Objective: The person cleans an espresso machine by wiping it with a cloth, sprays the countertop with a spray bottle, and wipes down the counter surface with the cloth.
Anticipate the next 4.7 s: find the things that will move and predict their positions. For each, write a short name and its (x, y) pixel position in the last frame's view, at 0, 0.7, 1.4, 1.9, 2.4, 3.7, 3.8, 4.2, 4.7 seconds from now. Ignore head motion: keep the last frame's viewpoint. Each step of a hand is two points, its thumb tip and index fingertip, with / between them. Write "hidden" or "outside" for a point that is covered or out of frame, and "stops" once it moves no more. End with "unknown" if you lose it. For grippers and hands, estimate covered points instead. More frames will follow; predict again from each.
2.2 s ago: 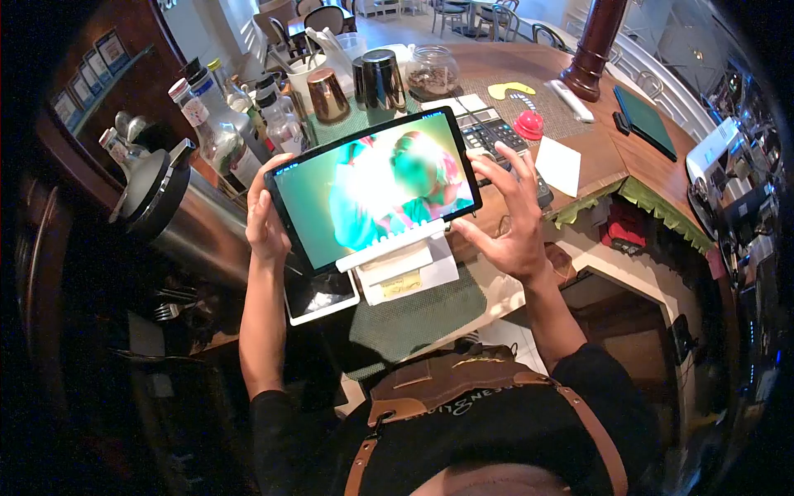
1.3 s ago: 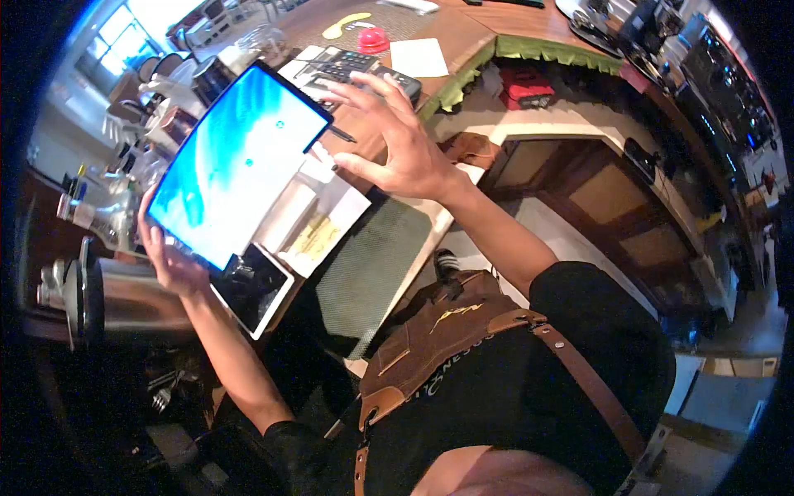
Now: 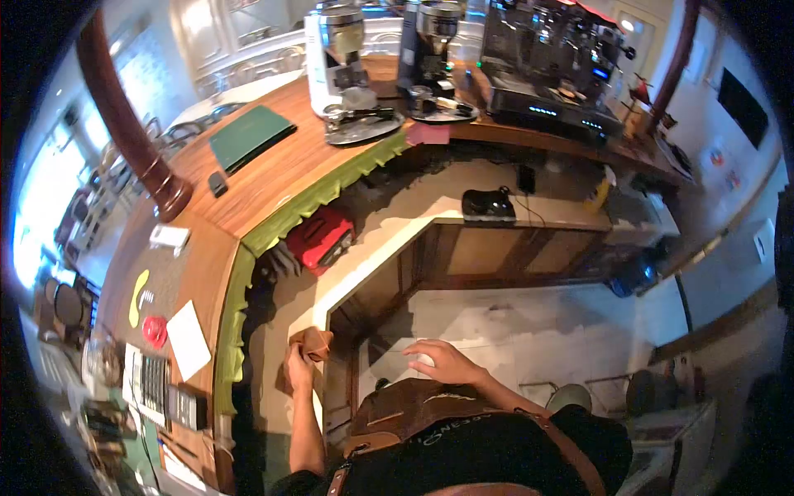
brown cleaning cloth: (310, 346) (437, 317) (591, 231) (618, 67) (606, 61) (605, 41) (598, 27) (596, 42) (603, 61)
left hand: (308, 354)/(302, 344) (397, 196)/(402, 176) (535, 240)/(534, 237) (542, 187)/(541, 184) (535, 168)/(532, 163) (539, 156)/(534, 153) (537, 154)/(533, 151) (541, 148)/(537, 146) (542, 149)/(537, 149)
right hand: (412, 366)/(406, 353) (441, 306)/(445, 291) (602, 228)/(601, 220) (619, 48)/(620, 45) (606, 59)/(601, 55) (612, 33)/(607, 29) (601, 34)/(597, 27) (600, 45)/(592, 36) (611, 69)/(605, 67)

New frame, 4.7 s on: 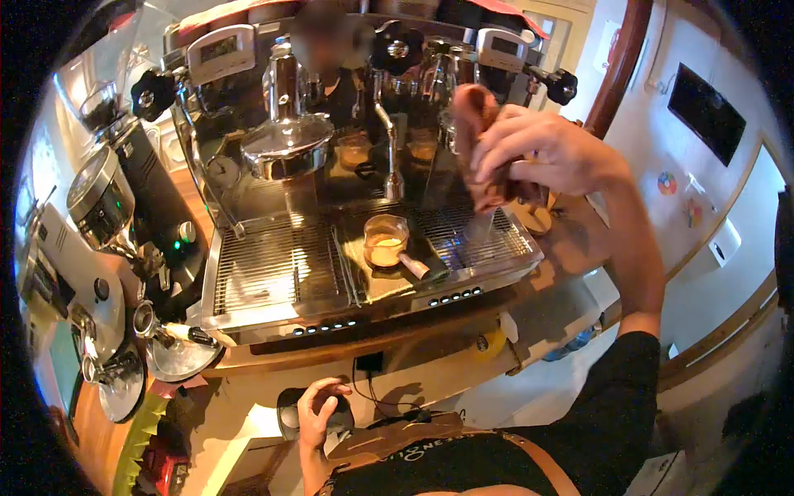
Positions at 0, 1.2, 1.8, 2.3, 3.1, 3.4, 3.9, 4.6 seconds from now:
brown cleaning cloth: (481, 149) (510, 132) (518, 134) (481, 69) (471, 107) (538, 134) (500, 168) (254, 132)
left hand: (337, 398)/(337, 382) (330, 400)/(330, 381) (336, 400)/(338, 381) (345, 395)/(346, 376) (366, 396)/(369, 376) (350, 408)/(351, 387) (353, 409)/(354, 390) (288, 422)/(292, 402)
right hand: (509, 173)/(486, 177) (525, 129)/(506, 114) (528, 133)/(497, 123) (478, 69)/(456, 52) (489, 128)/(453, 121) (553, 97)/(534, 95) (540, 170)/(522, 184) (281, 119)/(237, 127)

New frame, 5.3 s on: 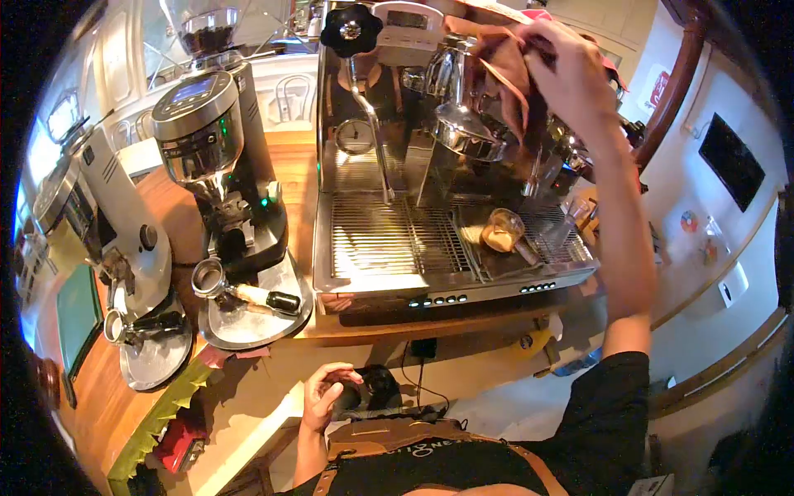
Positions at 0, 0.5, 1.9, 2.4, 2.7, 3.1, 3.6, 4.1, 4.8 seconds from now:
brown cleaning cloth: (506, 68) (504, 143) (502, 124) (504, 144) (452, 123) (441, 108) (465, 74) (557, 84) (607, 114)
right hand: (523, 65)/(513, 44) (495, 112)/(489, 101) (533, 130)/(493, 116) (518, 134)/(509, 115) (474, 134)/(460, 98) (462, 155)/(443, 147) (493, 87)/(469, 73) (584, 81)/(572, 60) (638, 94)/(636, 78)

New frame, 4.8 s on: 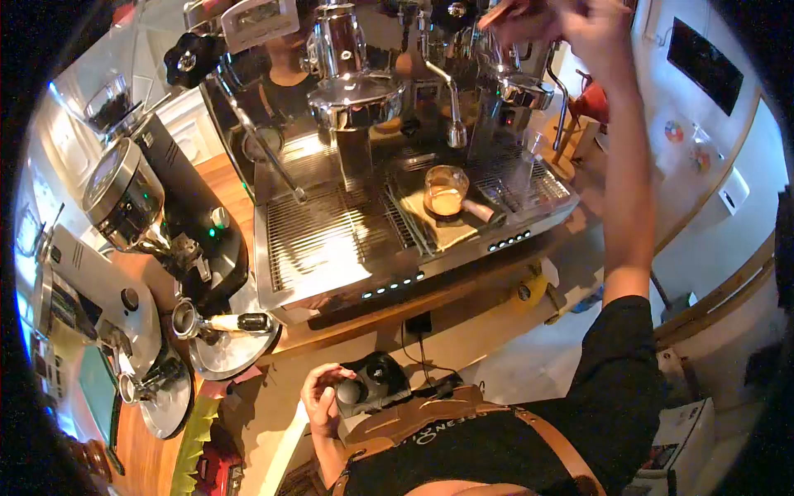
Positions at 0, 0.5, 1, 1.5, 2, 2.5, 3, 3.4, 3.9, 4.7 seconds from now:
brown cleaning cloth: (521, 22) (549, 92) (518, 68) (572, 52) (586, 76) (531, 302) (469, 354) (442, 388) (526, 430) hidden
glass espresso cup with wooden handle: (445, 191) (445, 191) (445, 191) (445, 191) (445, 191) (445, 191) (444, 192) (486, 209) (648, 430) outside
left hand: (332, 390)/(336, 365) (397, 377)/(396, 349) (453, 369)/(446, 341) (486, 347)/(476, 321) (464, 385)/(451, 361) (529, 328)/(503, 290) (452, 362)/(459, 335) (441, 367)/(452, 364) (539, 405)/(544, 411) (635, 495)/(648, 495)
right hand: outside (583, 96)/(563, 88) (543, 78)/(525, 67) (579, 54)/(578, 31) (601, 75)/(595, 68) (561, 304)/(549, 301) (480, 199)/(480, 213) (511, 230)/(509, 243) (638, 454)/(631, 453) outside

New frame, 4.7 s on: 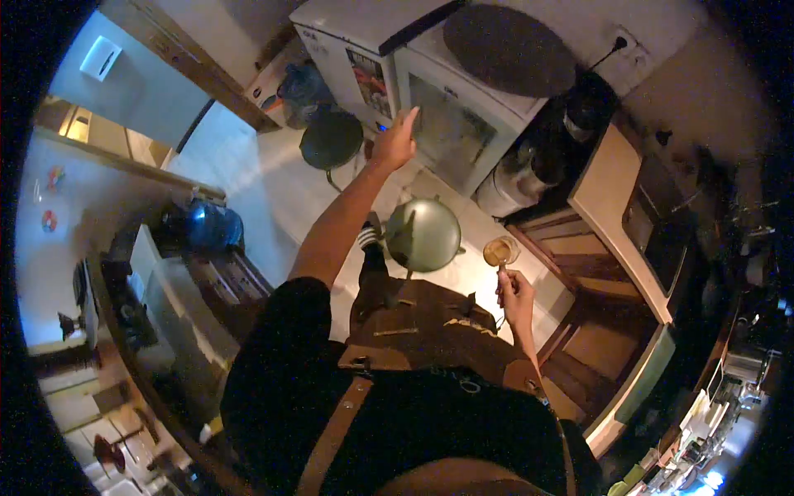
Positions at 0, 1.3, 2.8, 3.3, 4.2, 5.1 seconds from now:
glass espresso cup with wooden handle: (500, 252) (416, 76) hidden hidden hidden hidden
glass mini fridge door: (453, 130) (420, 105) (453, 107) (440, 120) (440, 120) hidden
left hand: (411, 138)/(413, 109) (384, 145)/(387, 116) (393, 83)/(401, 59) (396, 113)/(397, 108) (346, 458)/(341, 446) outside
right hand: (500, 274)/(498, 276) (416, 83)/(416, 92) (424, 164)/(431, 166) (440, 190)/(441, 182) (341, 421)/(323, 420) unknown

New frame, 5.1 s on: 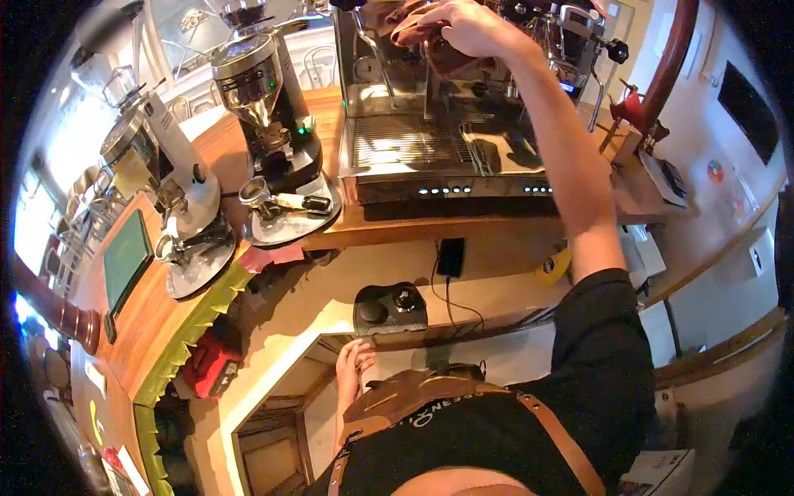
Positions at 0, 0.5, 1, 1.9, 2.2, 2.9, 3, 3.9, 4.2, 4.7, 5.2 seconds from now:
brown cleaning cloth: (434, 43) (535, 148) (580, 281) (562, 185) (580, 191) (431, 193) (401, 198) (326, 158) (326, 147) (325, 45) (402, 95)
left hand: (357, 346)/(362, 342) (397, 302)/(399, 296) (525, 184)/(524, 156) (436, 229)/(440, 216) (496, 212)/(502, 193) (381, 266)/(385, 259) (384, 264)/(387, 255) (337, 177)/(319, 151) (339, 128)/(338, 123) (318, 43)/(312, 26) (400, 113)/(407, 98)
right hand: (446, 26)/(406, 26) (561, 142)/(553, 130) (607, 276)/(602, 261) (553, 200)/(563, 183) (567, 201)/(577, 188) (433, 212)/(433, 199) (410, 215)/(404, 207) (390, 199)/(384, 166) (444, 243)/(445, 220) (475, 235)/(480, 218) (509, 249)/(511, 235)

